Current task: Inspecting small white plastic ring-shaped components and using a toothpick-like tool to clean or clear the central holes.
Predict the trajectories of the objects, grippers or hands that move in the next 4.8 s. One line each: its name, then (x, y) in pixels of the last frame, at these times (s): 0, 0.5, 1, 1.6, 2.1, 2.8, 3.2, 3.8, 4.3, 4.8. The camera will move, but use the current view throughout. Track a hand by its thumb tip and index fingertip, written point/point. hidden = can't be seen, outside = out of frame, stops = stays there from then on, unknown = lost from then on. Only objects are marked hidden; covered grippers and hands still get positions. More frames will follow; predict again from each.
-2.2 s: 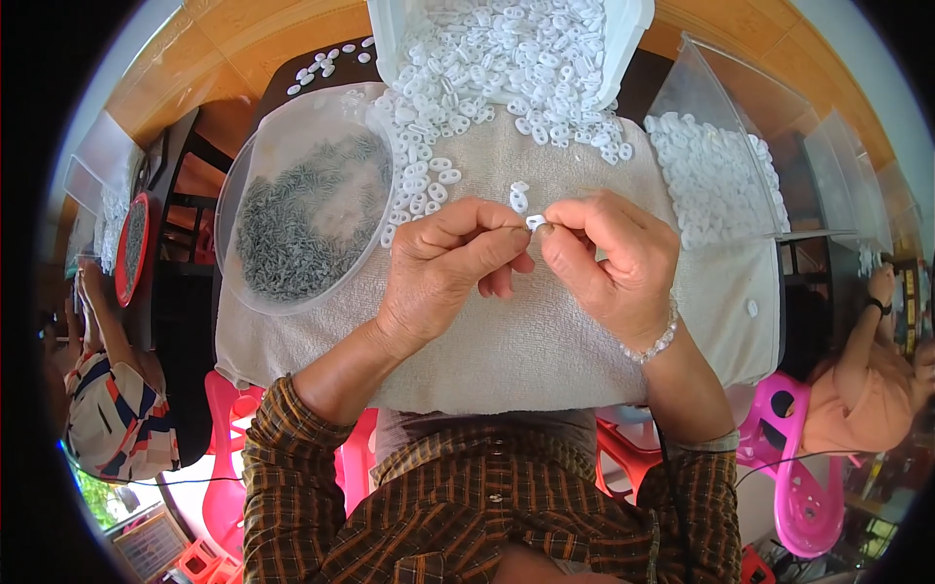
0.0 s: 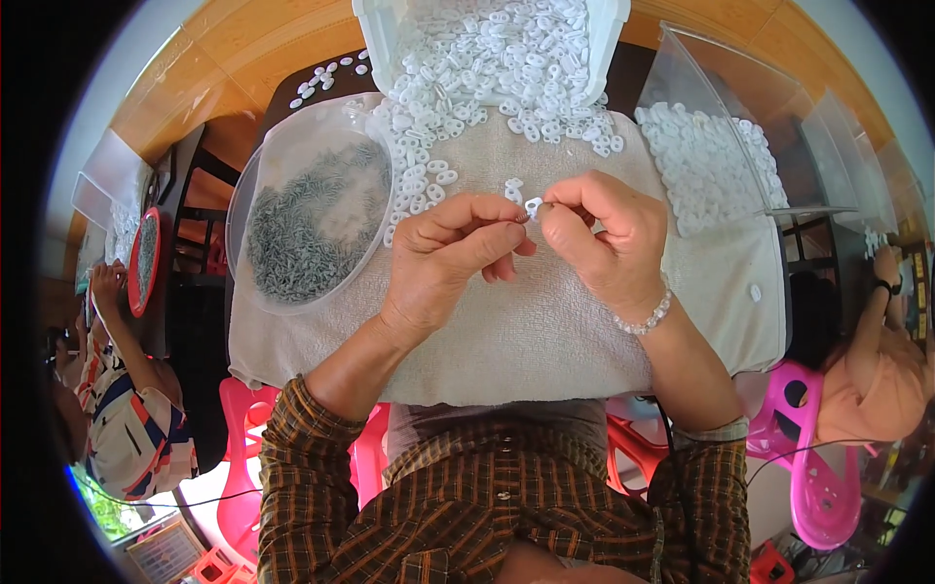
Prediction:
small white plastic ring insert: (533, 206) (525, 216) (563, 171) (565, 167) (564, 160) (564, 186) (545, 189) (553, 191) (544, 209) (540, 214)
white oval plastic shell: (513, 194) (513, 194) (513, 194) (513, 194) (514, 220) (528, 214) (535, 226) (522, 217) (511, 217) (508, 216)
left hand: (509, 230)/(518, 217) (508, 230)/(517, 227) (486, 202)/(495, 187) (495, 201)/(506, 188) (510, 231)/(517, 216) (515, 219)/(529, 209) (522, 234)/(532, 216) (508, 216)/(525, 193) (503, 218)/(515, 197) (504, 218)/(511, 198)
right hand: (552, 209)/(555, 207) (548, 212)/(550, 213) (583, 176)/(574, 178) (578, 165)/(570, 175) (579, 163)/(569, 169) (574, 188)/(564, 185) (559, 192)/(549, 190) (566, 195)/(559, 195) (565, 213)/(572, 209) (563, 214)/(568, 211)

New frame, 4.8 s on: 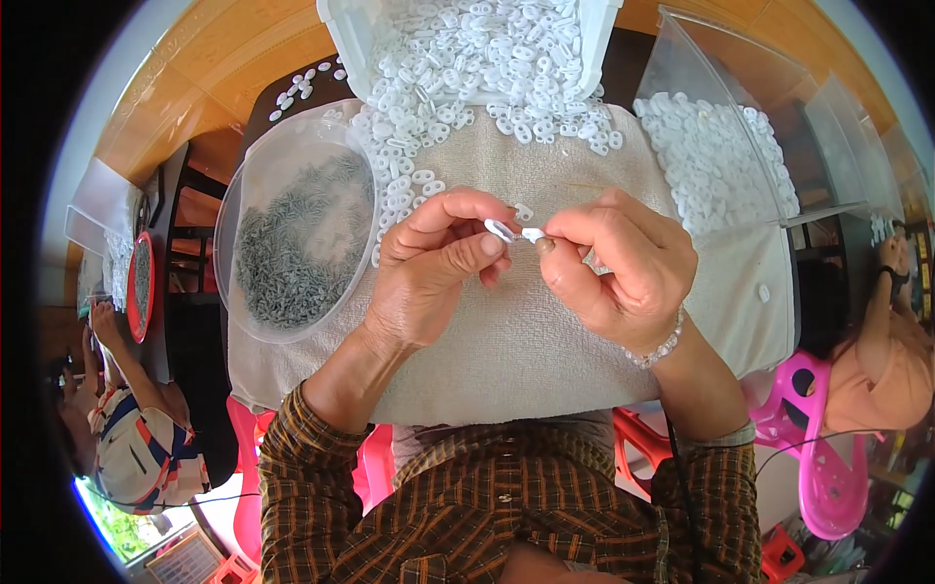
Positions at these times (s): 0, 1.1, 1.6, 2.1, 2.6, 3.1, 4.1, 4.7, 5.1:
small white plastic ring insert: (533, 234) (530, 234) (529, 233) (522, 236) (524, 234) (523, 233) (517, 224) stops
left hand: (495, 236)/(502, 213) (500, 247)/(510, 221) (502, 246)/(511, 220) (509, 257)/(518, 215) (511, 259)/(517, 221) (510, 262)/(522, 213) (497, 245)/(510, 201) (498, 234)/(515, 199) (497, 236)/(513, 205)
right hand: (558, 231)/(564, 229) (554, 233)/(564, 237) (556, 232)/(564, 237) (549, 235)/(558, 240) (544, 237)/(553, 238) (546, 228)/(549, 224) (545, 239)/(538, 209) (538, 232)/(540, 207) (534, 234)/(537, 212)

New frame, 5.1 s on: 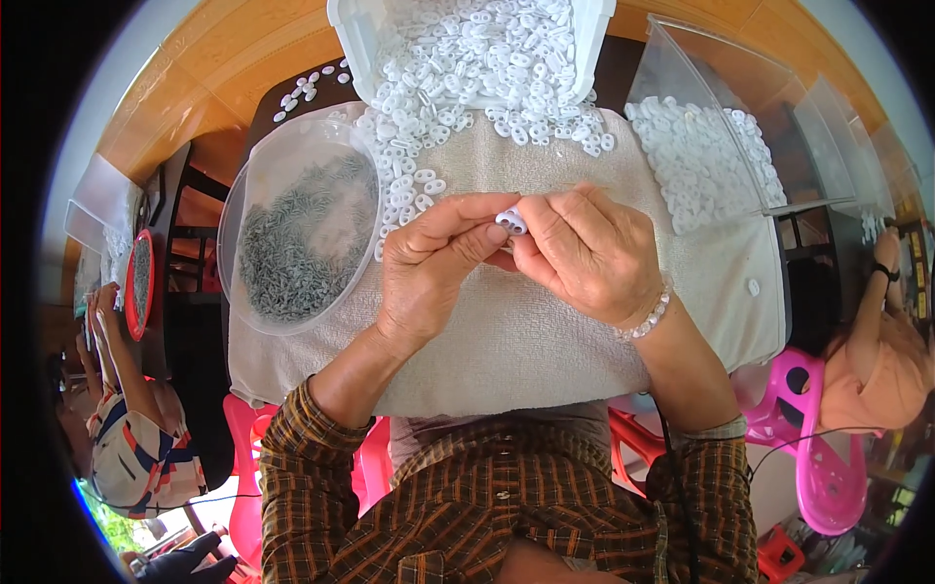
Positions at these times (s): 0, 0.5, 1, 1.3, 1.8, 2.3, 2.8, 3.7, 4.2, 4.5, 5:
left hand: (496, 229)/(511, 201) (492, 236)/(505, 208) (484, 231)/(498, 208) (491, 231)/(506, 205) (486, 231)/(500, 211) (485, 228)/(499, 205) (506, 233)/(514, 202) (510, 240)/(519, 203) (485, 224)/(496, 200) (487, 216)/(497, 182) (788, 108)/(774, 85)
right hand: (532, 228)/(535, 205) (525, 233)/(529, 217) (524, 235)/(519, 214) (523, 233)/(520, 207) (512, 240)/(513, 213) (513, 232)/(512, 211) (539, 215)/(537, 212) (540, 216)/(544, 219) (531, 206)/(544, 211) (516, 208)/(531, 214) (529, 200)/(540, 208)

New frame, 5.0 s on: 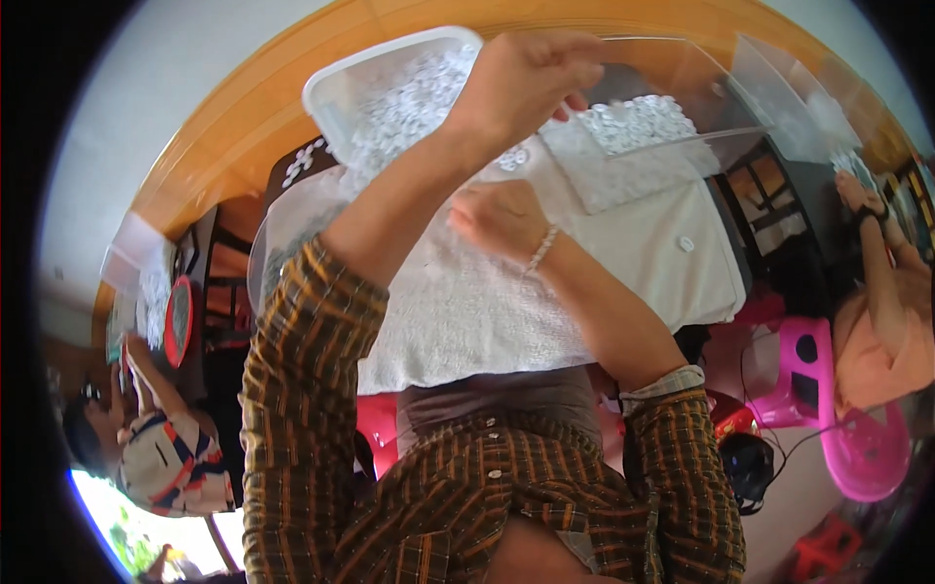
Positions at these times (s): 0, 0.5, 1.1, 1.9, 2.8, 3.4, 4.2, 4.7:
small white plastic ring insert: hidden (455, 221) (455, 221) (432, 209) (442, 219) (439, 226) hidden hidden
left hand: (588, 69)/(589, 58) (383, 202)/(384, 192) (427, 230)/(432, 223) (417, 213)/(431, 213) (429, 230)/(448, 239) (424, 239)/(437, 236) (330, 266)/(331, 265) (323, 264)/(321, 262)
right hand: (459, 213)/(471, 218) (471, 195)/(476, 197) (467, 222)/(466, 215) (462, 195)/(456, 189) (450, 221)/(449, 216) (444, 225)/(440, 224) (437, 206)/(440, 208) (425, 206)/(431, 210)

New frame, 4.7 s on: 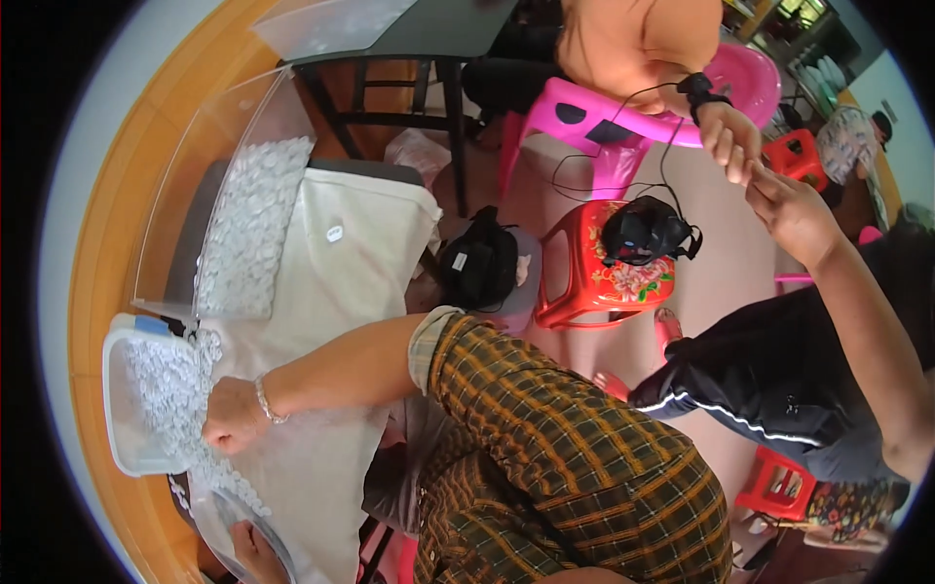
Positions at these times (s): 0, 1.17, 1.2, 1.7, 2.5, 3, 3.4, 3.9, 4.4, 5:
left hand: (254, 533)/(252, 534) (230, 456)/(233, 454) (230, 455)/(233, 453) (236, 453)/(236, 445) (230, 459)/(214, 447) (231, 464)/(214, 453) (234, 464)/(215, 454) (234, 465)/(215, 457) (231, 465)/(215, 455) (235, 461)/(233, 449)

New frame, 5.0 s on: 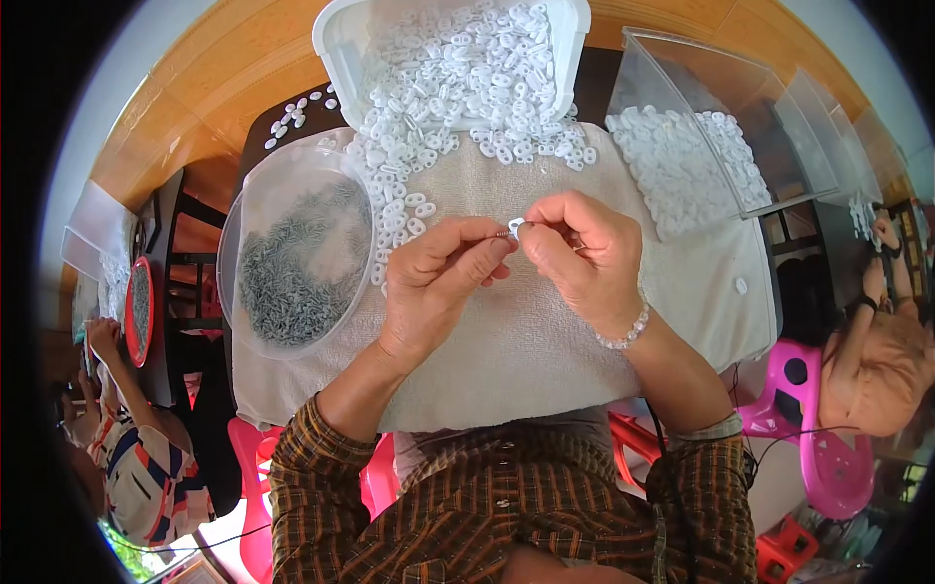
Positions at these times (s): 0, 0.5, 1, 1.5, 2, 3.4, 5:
small white plastic ring insert: (516, 226) (509, 232) (507, 234) (554, 188) (518, 186) (538, 213) (526, 237)
left hand: (496, 247)/(505, 236) (493, 254)/(502, 250) (495, 256)/(504, 254) (432, 210)/(439, 202) (463, 227)/(471, 210) (481, 233)/(498, 216) (501, 260)/(498, 227)
right hand: (530, 226)/(534, 228) (519, 234)/(528, 233) (519, 235)/(526, 233) (563, 190)/(557, 195) (535, 192)/(531, 201) (558, 212)/(556, 210) (544, 238)/(553, 234)

